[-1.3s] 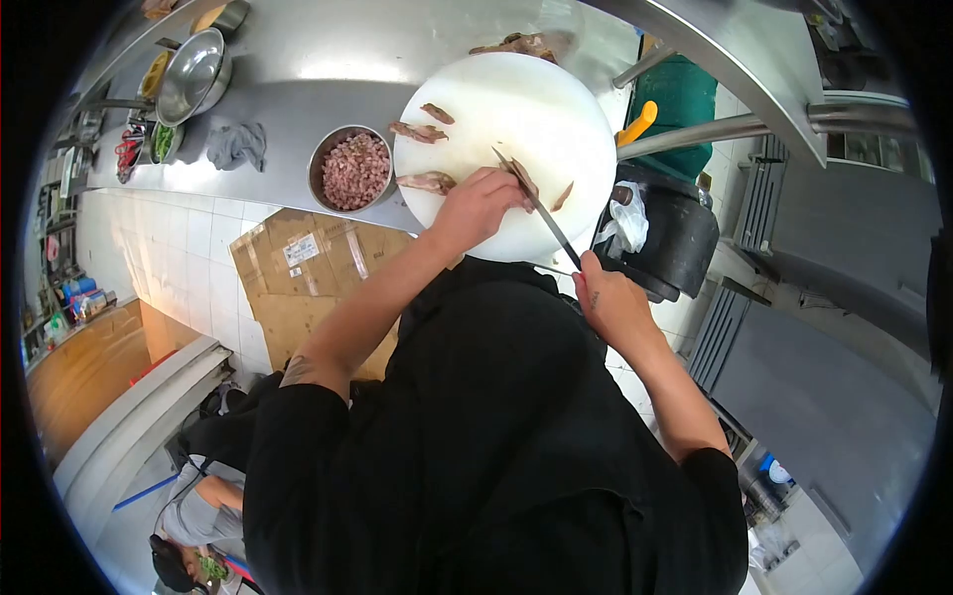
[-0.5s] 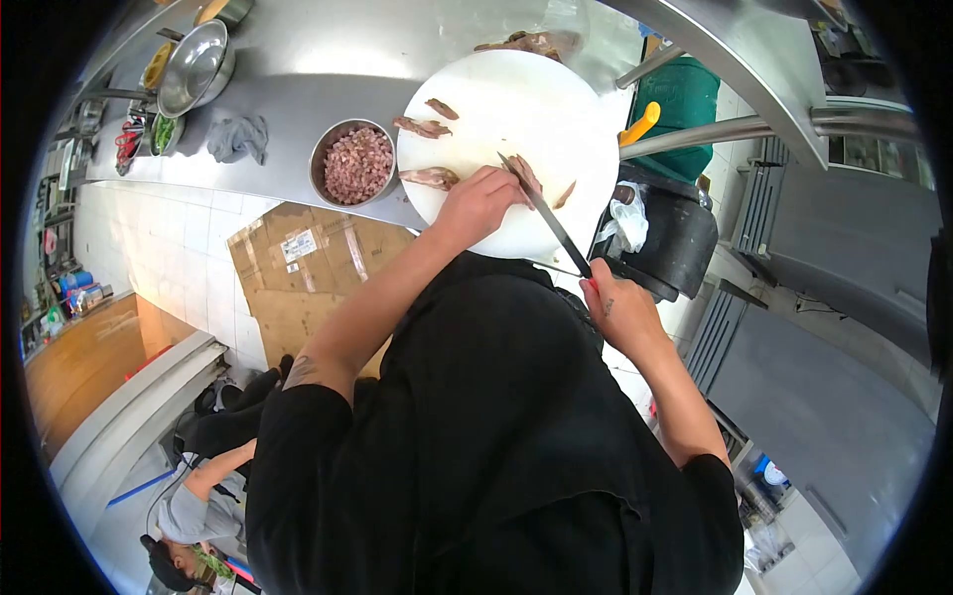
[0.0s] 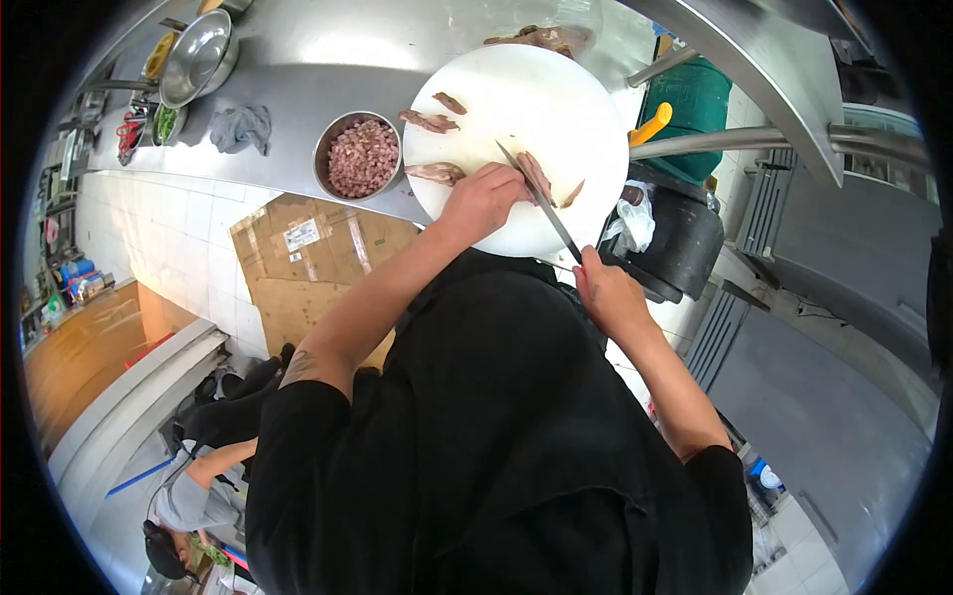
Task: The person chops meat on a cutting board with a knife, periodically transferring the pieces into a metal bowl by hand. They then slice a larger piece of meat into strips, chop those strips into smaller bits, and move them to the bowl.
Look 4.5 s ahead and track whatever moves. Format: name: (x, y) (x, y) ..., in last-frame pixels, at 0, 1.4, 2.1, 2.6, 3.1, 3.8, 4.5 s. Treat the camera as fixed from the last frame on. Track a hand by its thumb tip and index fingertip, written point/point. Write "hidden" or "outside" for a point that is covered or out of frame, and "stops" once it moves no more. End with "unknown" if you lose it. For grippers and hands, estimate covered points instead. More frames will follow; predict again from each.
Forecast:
red-handled chef's knife: (555, 222) (622, 224) (587, 195) (600, 195) (565, 202) (535, 219) (540, 230)
thick piece of cooked meat: (435, 173) hidden (443, 177) (489, 193) (508, 199) stops
thin brown meat strip: (573, 195) (562, 170) hidden hidden hidden hidden hidden
left hand: (513, 194)/(522, 194) (552, 159)/(554, 158) (435, 189)/(459, 159) (475, 188)/(503, 138) (498, 204)/(509, 182) (505, 199)/(510, 199) (498, 196)/(505, 198)
right hand: (575, 269)/(586, 264) (615, 277)/(621, 265) (596, 254)/(604, 238) (602, 250)/(611, 239) (582, 260)/(592, 251) (548, 270)/(561, 264) (559, 280)/(573, 276)

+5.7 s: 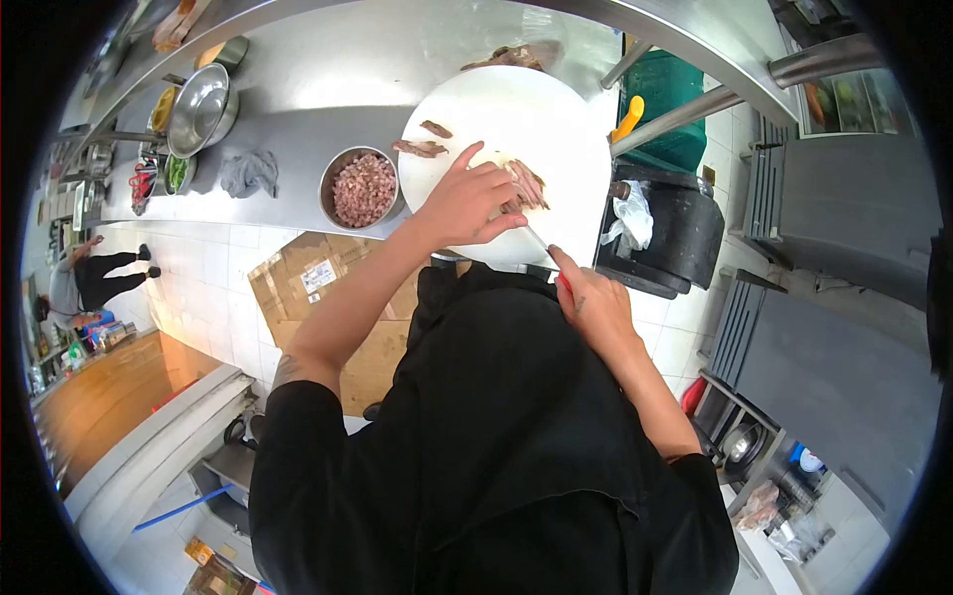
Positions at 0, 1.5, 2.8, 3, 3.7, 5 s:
red-handled chef's knife: (538, 238) (578, 196) (549, 175) (566, 195) (569, 202) (554, 186)
left hand: (516, 226)/(512, 202) (541, 191)/(527, 161) (538, 196)/(532, 180) (535, 194)/(530, 180) (532, 198)/(527, 185) (529, 199)/(521, 183)
right hand: (561, 282)/(556, 250) (601, 242)/(611, 239) (576, 216)/(587, 209) (601, 243)/(613, 239) (604, 250)/(617, 244) (583, 225)/(595, 220)

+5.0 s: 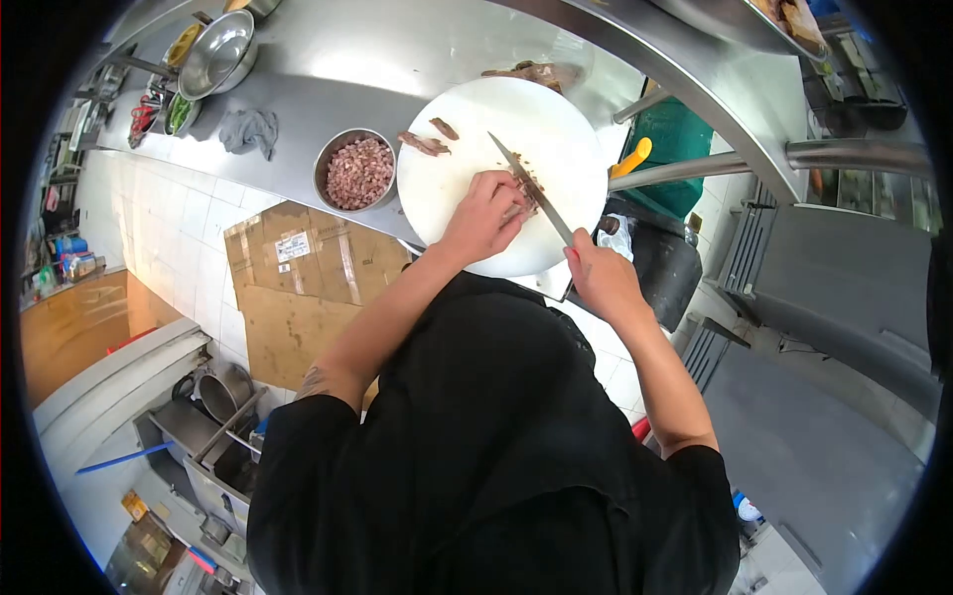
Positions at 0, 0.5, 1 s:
red-handled chef's knife: (548, 210) (540, 219) (557, 238)
right hand: (568, 253)/(581, 250) (559, 260)/(571, 256) (584, 289)/(596, 284)

